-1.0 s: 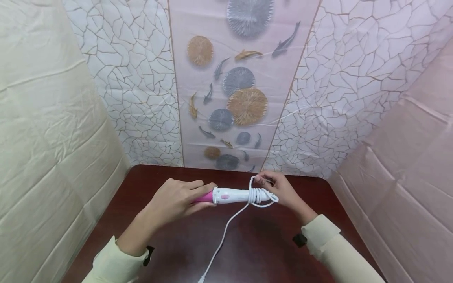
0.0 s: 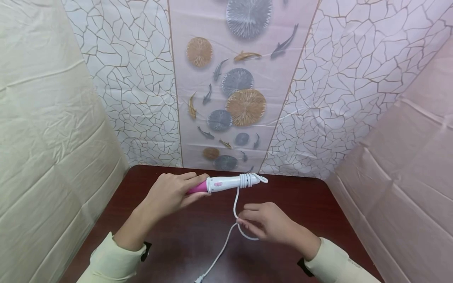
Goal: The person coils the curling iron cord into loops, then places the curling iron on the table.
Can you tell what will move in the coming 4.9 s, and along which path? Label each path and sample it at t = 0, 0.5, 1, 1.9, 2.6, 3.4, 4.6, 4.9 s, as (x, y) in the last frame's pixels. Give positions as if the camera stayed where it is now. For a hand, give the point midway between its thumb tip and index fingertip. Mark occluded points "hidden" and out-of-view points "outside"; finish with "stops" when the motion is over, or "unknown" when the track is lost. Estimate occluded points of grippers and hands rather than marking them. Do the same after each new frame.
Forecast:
pink and white curling iron with cord: (223, 184) (223, 188) (226, 195) (229, 196) (228, 192) (223, 185) (226, 195) (227, 198)
left hand: (213, 187) (214, 191) (217, 197) (218, 199) (216, 195) (212, 190) (216, 197) (217, 201)
right hand: (244, 222) (249, 219) (257, 188) (252, 181) (252, 188) (247, 214) (253, 177) (254, 175)

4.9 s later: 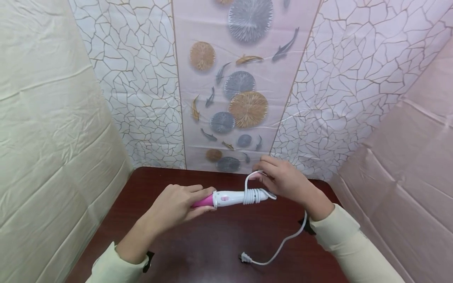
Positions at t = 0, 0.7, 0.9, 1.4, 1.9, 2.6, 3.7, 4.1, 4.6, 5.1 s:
pink and white curling iron with cord: (229, 198) (232, 200) (231, 198) (229, 192) (227, 190) (229, 192) (235, 204) (234, 199) (230, 190) (227, 188)
left hand: (220, 201) (222, 203) (221, 200) (218, 195) (217, 194) (218, 196) (224, 207) (222, 202) (218, 194) (217, 192)
right hand: (256, 175) (257, 175) (254, 180) (249, 206) (247, 220) (255, 197) (261, 163) (257, 168) (249, 194) (243, 221)

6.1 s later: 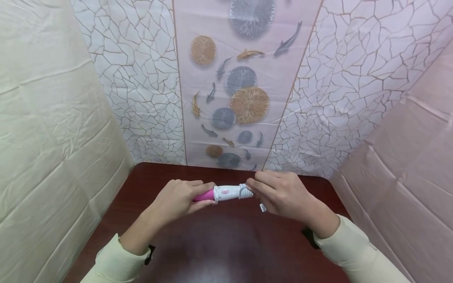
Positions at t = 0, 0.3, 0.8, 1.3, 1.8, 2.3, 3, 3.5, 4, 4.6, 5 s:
pink and white curling iron with cord: (230, 193) (231, 196) (235, 199) (236, 198) (231, 192) (231, 184) (233, 184) (236, 192) (239, 194) (239, 192) (237, 189)
left hand: (220, 196) (221, 199) (223, 201) (224, 201) (220, 194) (220, 186) (223, 187) (225, 194) (228, 193) (226, 191) (225, 189)
right hand: (253, 185) (253, 177) (255, 176) (260, 170) (264, 184) (249, 222) (249, 226) (260, 179) (260, 163) (255, 180) (257, 190)

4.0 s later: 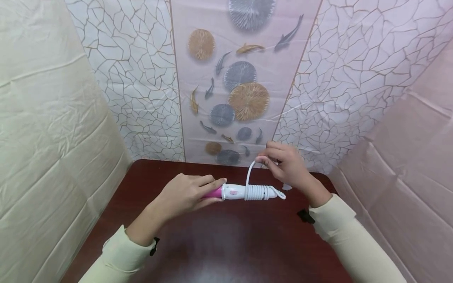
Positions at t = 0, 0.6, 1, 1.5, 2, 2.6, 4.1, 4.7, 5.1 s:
pink and white curling iron with cord: (239, 192) (239, 190) (237, 187) (234, 183) (234, 184) (239, 191) (242, 194) (236, 185) (235, 184)
left hand: (227, 191) (225, 189) (224, 187) (223, 183) (222, 185) (227, 191) (230, 195) (225, 187) (223, 186)
right hand: (260, 160) (255, 178) (257, 188) (246, 207) (248, 221) (263, 185) (252, 175) (244, 197) (247, 204)

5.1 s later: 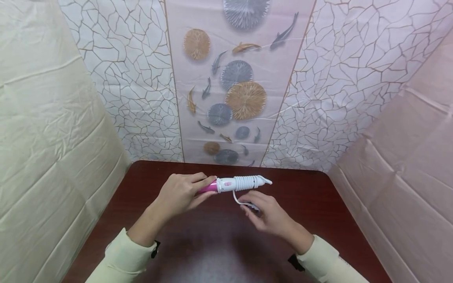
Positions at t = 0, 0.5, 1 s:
right hand: (244, 203) (250, 193) (246, 184)

